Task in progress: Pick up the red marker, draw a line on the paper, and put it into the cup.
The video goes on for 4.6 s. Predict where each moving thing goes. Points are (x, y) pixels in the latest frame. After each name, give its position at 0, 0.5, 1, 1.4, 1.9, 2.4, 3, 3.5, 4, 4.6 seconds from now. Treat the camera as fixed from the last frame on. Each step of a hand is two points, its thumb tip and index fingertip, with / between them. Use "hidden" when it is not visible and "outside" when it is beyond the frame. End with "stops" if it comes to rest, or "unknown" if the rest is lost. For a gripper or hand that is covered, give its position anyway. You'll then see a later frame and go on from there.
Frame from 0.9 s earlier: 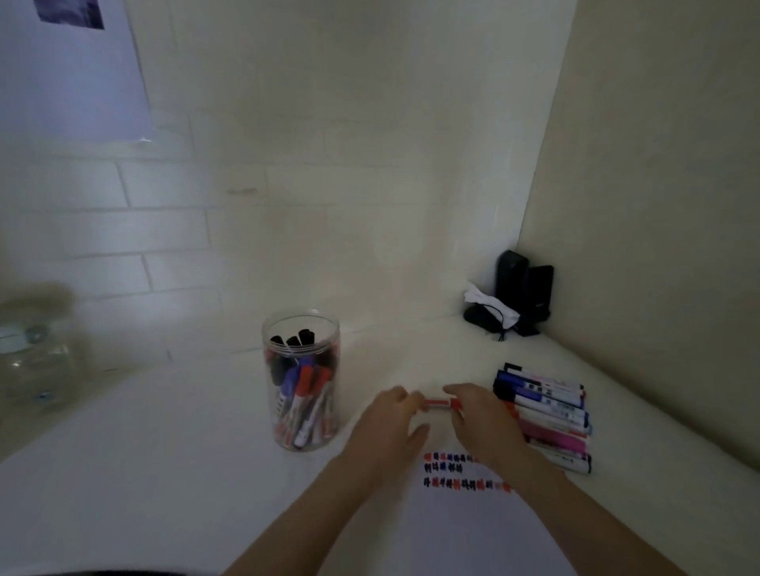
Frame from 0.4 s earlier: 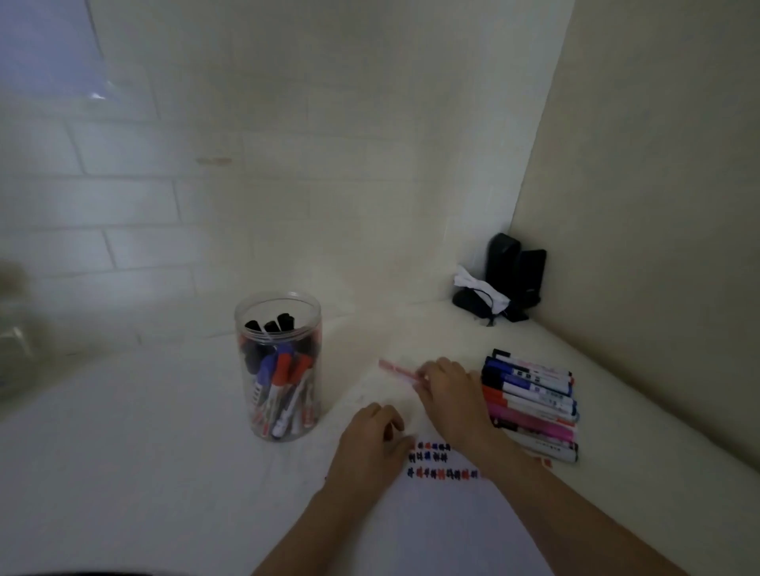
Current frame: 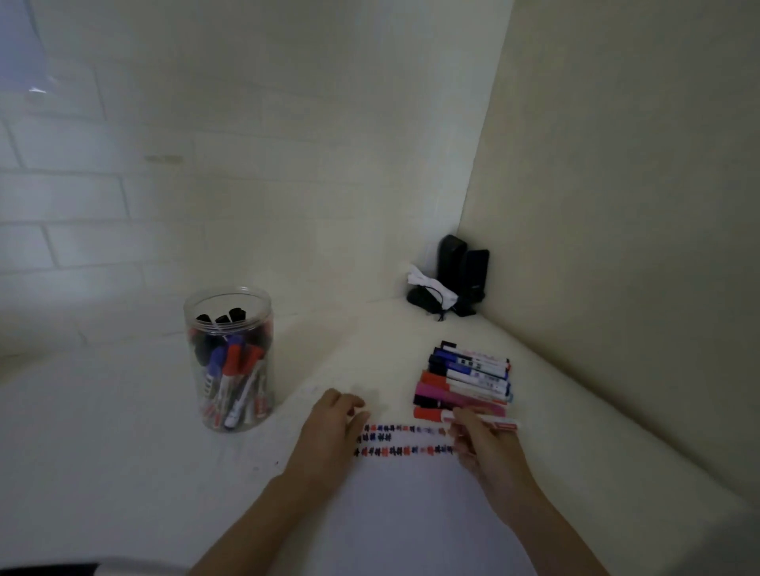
white marker with red tip and label: (467, 419) (481, 444) (420, 456) (425, 439) (483, 436) (540, 432) (519, 421) (519, 422) (517, 423) (532, 419)
red marker cap: (427, 414) (432, 450) (390, 413) (402, 413) (414, 418) hidden hidden hidden hidden hidden
left hand: (366, 406)/(367, 398) (433, 442)/(438, 446) (387, 397)/(408, 407) (387, 392)/(408, 404) (419, 418)/(425, 417) (491, 469)/(471, 429) (486, 467)/(468, 438) stops
right hand: (450, 412)/(451, 416) (459, 429)/(455, 453) (427, 462)/(413, 465) (425, 444)/(412, 453) (484, 436)/(469, 406) (517, 417)/(507, 418) (495, 425)/(493, 434) (493, 426)/(493, 433) (492, 427)/(491, 433) (503, 421)/(502, 422)

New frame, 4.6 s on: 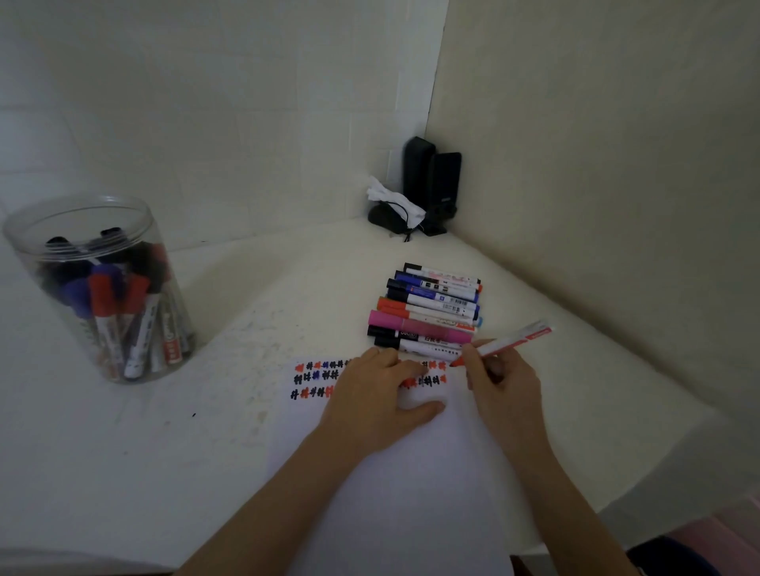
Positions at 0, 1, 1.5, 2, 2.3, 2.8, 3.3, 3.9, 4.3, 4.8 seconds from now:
white marker with red tip and label: (501, 344) (412, 370) (373, 374) (298, 352) (146, 296) outside hidden hidden hidden hidden
red marker cap: hidden (305, 367) (307, 375) (242, 350) (83, 247) outside hidden hidden hidden hidden
clear plastic cup of markers: (108, 290) (108, 290) (108, 290) (108, 290) (108, 290) (108, 290) (112, 297) (198, 301) stops
left hand: (445, 401)/(427, 367) (295, 365)/(307, 359) (306, 372)/(315, 371) (236, 348)/(225, 329) (94, 268)/(62, 239) outside (83, 275)/(77, 233) (218, 310)/(149, 229) (378, 310)/(381, 277) (395, 340)/(378, 299)
right hand: (468, 349)/(467, 351) (380, 355)/(365, 370) (340, 360)/(334, 381) (358, 335)/(348, 346) (207, 339)/(218, 332) (190, 321)/(185, 319) (82, 340)/(164, 259) (211, 374)/(234, 274) (486, 323)/(502, 303) (464, 333)/(464, 304)

